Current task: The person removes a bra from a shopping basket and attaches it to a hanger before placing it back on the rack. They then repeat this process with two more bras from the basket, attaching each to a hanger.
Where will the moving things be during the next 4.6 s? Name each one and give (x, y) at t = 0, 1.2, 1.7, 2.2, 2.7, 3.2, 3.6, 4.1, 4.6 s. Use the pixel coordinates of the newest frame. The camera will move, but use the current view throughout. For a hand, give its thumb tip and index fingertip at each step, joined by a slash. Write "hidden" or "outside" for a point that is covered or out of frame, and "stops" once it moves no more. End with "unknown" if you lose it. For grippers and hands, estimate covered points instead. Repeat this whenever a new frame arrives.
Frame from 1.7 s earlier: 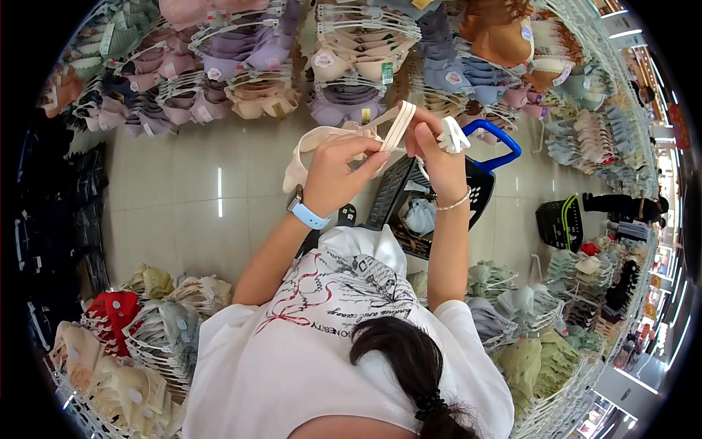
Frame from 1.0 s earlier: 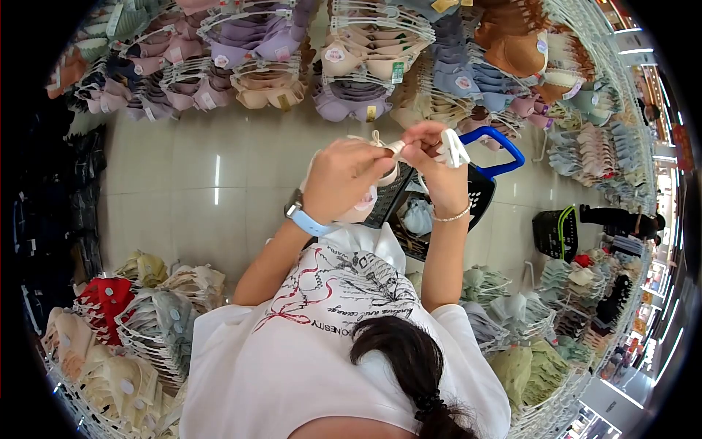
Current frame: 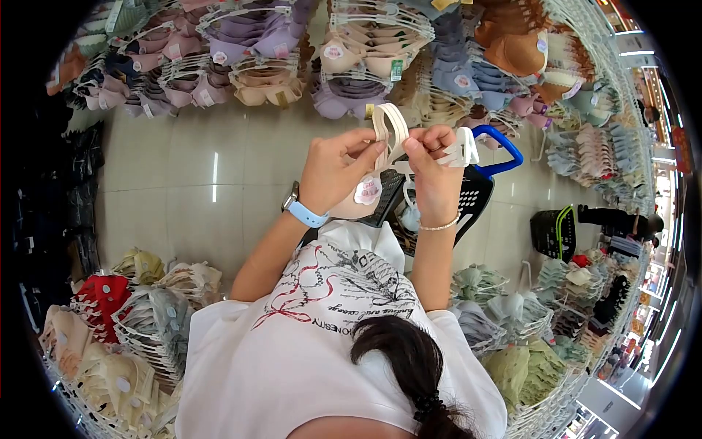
pale peach bra: (362, 189) (356, 167) (363, 178) (366, 185) (360, 171) (360, 182) (360, 174) (382, 177) (392, 166)
white plastic clip hanger: (439, 160) (432, 157) (401, 166) (410, 164) (399, 151) (410, 161) (414, 156) (492, 145) (496, 133)
left hand: (381, 148)/(382, 138) (374, 146)/(370, 133) (370, 149)/(356, 131) (367, 143)/(358, 128) (364, 141)/(359, 122) (361, 131)/(374, 120) (374, 136)/(380, 125) (341, 118)/(341, 109) (344, 110)/(343, 105)
right hand: (409, 143)/(425, 138) (389, 143)/(403, 139) (384, 163)/(382, 143) (381, 158)/(390, 144) (371, 145)/(374, 136) (386, 136)/(383, 133) (390, 127)/(389, 121) (434, 83)/(446, 108) (385, 81)/(432, 110)

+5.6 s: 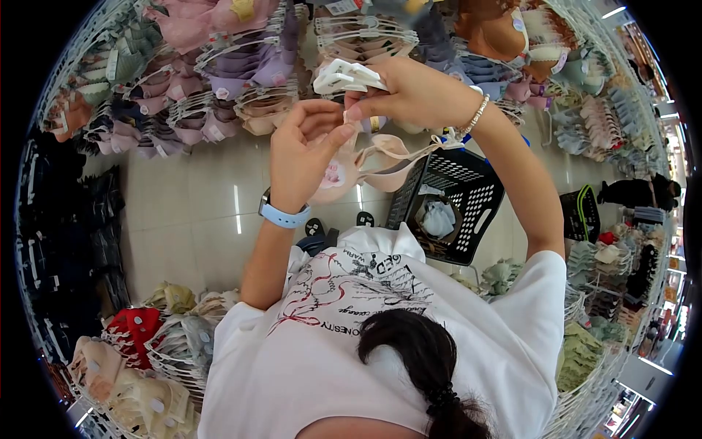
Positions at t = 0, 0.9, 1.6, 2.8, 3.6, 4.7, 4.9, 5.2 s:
pale peach bra: (362, 167) (354, 201) (346, 190) (351, 180) (350, 178) (355, 177) (357, 177) (361, 169)
white plastic clip hanger: (422, 112) (409, 144) (399, 148) (412, 156) (413, 155) (423, 139) (420, 140) (415, 141)
left hand: (349, 121)/(342, 112) (354, 149)/(358, 141) (353, 157)/(358, 148) (371, 136)/(372, 120) (371, 123)/(370, 117) (363, 130)/(337, 115) (364, 132)/(340, 120) (361, 131)/(341, 120)
right hand: (356, 117)/(365, 107) (365, 137)/(368, 132) (358, 138)/(357, 130) (388, 129)/(376, 118) (389, 127)/(398, 117) (383, 132)/(393, 124) (378, 137)/(380, 119) (381, 141)/(376, 120)

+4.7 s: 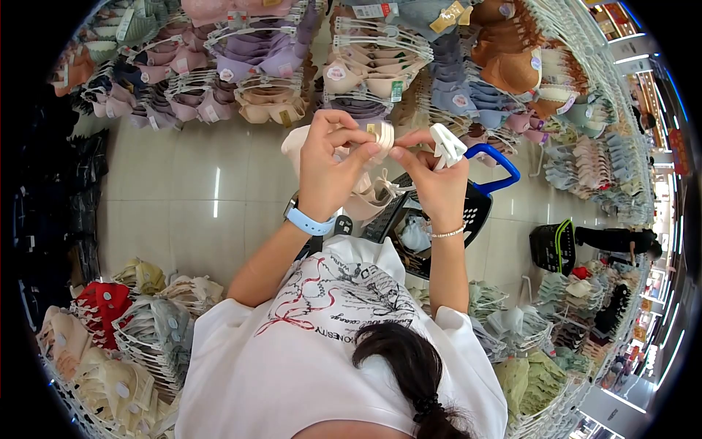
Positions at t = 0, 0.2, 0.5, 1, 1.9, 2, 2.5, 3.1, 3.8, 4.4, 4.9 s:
pale peach bra: (360, 192) (362, 193) (368, 185) (364, 189) (356, 192) (356, 196) (358, 197) (357, 197) (343, 202) (342, 224) (320, 174)
white plastic clip hanger: (433, 167) (431, 167) (426, 167) (422, 180) (430, 176) (431, 178) (431, 182) (426, 200) (431, 183) (423, 191) (413, 186)
left hand: (375, 146)/(352, 126) (376, 149)/(354, 132) (374, 147)/(356, 132) (371, 150)/(357, 129) (372, 160)/(363, 135) (373, 162)/(364, 137) (374, 165)/(365, 143) (378, 159)/(371, 145) (379, 173)/(385, 179) (378, 190)/(387, 201) (378, 181)/(375, 180)
right hand: (395, 152)/(406, 146) (390, 157)/(395, 139) (392, 161)/(391, 140) (395, 167)/(391, 144) (392, 171)/(388, 157) (394, 171)/(389, 156) (399, 178)/(392, 161) (388, 168)/(392, 158) (383, 180)/(384, 160) (384, 200)/(380, 179) (382, 184)/(381, 167)

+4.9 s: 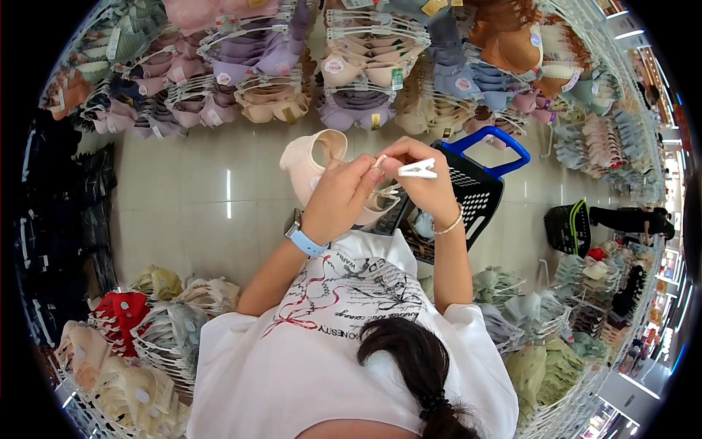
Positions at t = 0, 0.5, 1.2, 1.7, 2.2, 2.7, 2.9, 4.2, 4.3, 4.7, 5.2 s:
pale peach bra: (318, 170) (320, 172) (325, 175) (354, 191) (339, 195) (336, 180) (341, 186) (354, 190) (358, 190) (369, 188) (331, 208)
white plastic clip hanger: (415, 176) (412, 170) (413, 172) (416, 172) (423, 166) (422, 170) (422, 172) (414, 192) (416, 186) (396, 182) (422, 94)
left hand: (378, 173)/(376, 172) (383, 176)/(374, 175) (385, 178)/(382, 177) (358, 161)/(361, 169) (348, 163)/(351, 160) (356, 172)/(357, 170) (359, 175)/(358, 172) (349, 182)/(353, 164) (343, 177)/(344, 162) (318, 172)/(321, 160) (300, 153)/(342, 140)
right hand: (382, 175)/(380, 158) (387, 167)/(384, 157) (389, 165)/(390, 156) (403, 159)/(410, 136) (400, 157)/(400, 143) (393, 158)/(390, 149) (388, 159)/(387, 151) (359, 188)/(369, 154) (370, 190)/(386, 158) (438, 203)/(451, 194) (449, 123)/(453, 117)

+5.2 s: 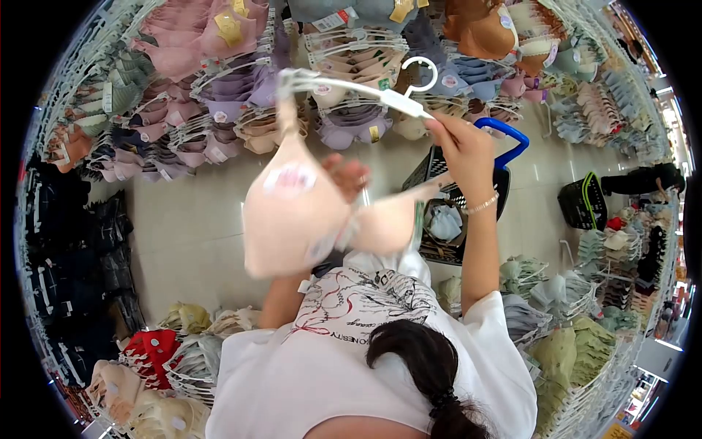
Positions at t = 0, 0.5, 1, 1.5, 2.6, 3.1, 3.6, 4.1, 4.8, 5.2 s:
pale peach bra: (335, 225) (346, 206) (330, 211) (316, 192) (321, 207) (371, 126) (352, 93) (352, 87) stops
white plastic clip hanger: (400, 103) (406, 99) (390, 120) (386, 126) (397, 149) (382, 119) (356, 54) (349, 49) (356, 53) (356, 53)
left hand: (298, 179)/(334, 161) (309, 174)/(339, 176) (272, 187)/(312, 182) (270, 191)/(289, 178) (293, 209)/(298, 194) (291, 186)/(296, 183) (279, 164)/(283, 162) (269, 171)/(276, 169) (277, 211)/(282, 209) (315, 154)/(312, 150)
right hand: (430, 125)/(434, 118) (431, 116)/(435, 118) (409, 136)/(414, 138) (395, 147)/(399, 150) (405, 171)/(408, 174) (391, 118)/(397, 120) (377, 46)/(379, 45) (374, 41)/(383, 29) (376, 219)/(380, 220) (400, 252)/(399, 255)

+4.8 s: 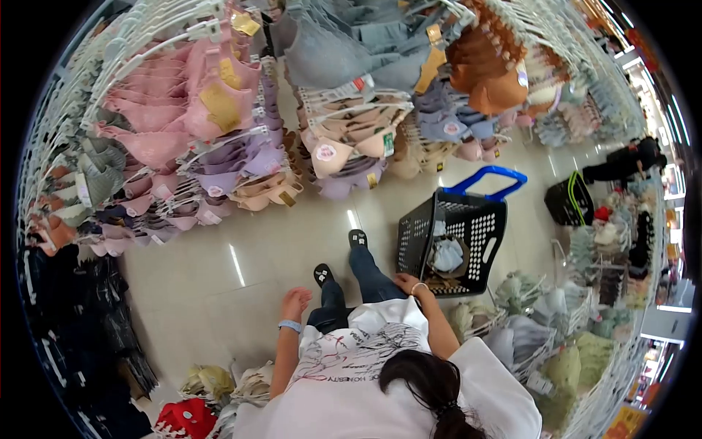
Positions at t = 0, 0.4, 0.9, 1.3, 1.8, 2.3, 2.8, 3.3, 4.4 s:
left hand: (299, 291)/(303, 288) (327, 227)/(322, 222) (338, 159)/(317, 150) (322, 157)/(324, 162) (442, 226)/(445, 222) (440, 223)/(441, 216) (426, 224)/(425, 223) (413, 235)/(412, 232) (447, 273)/(444, 273)
right hand: (394, 280)/(395, 277) (418, 304)/(416, 305) (444, 308)/(442, 308) (445, 297)/(443, 297) (445, 289)/(449, 303) (449, 291)/(451, 299) (453, 292)/(455, 301) (446, 296)/(447, 306) (462, 297)/(459, 300)

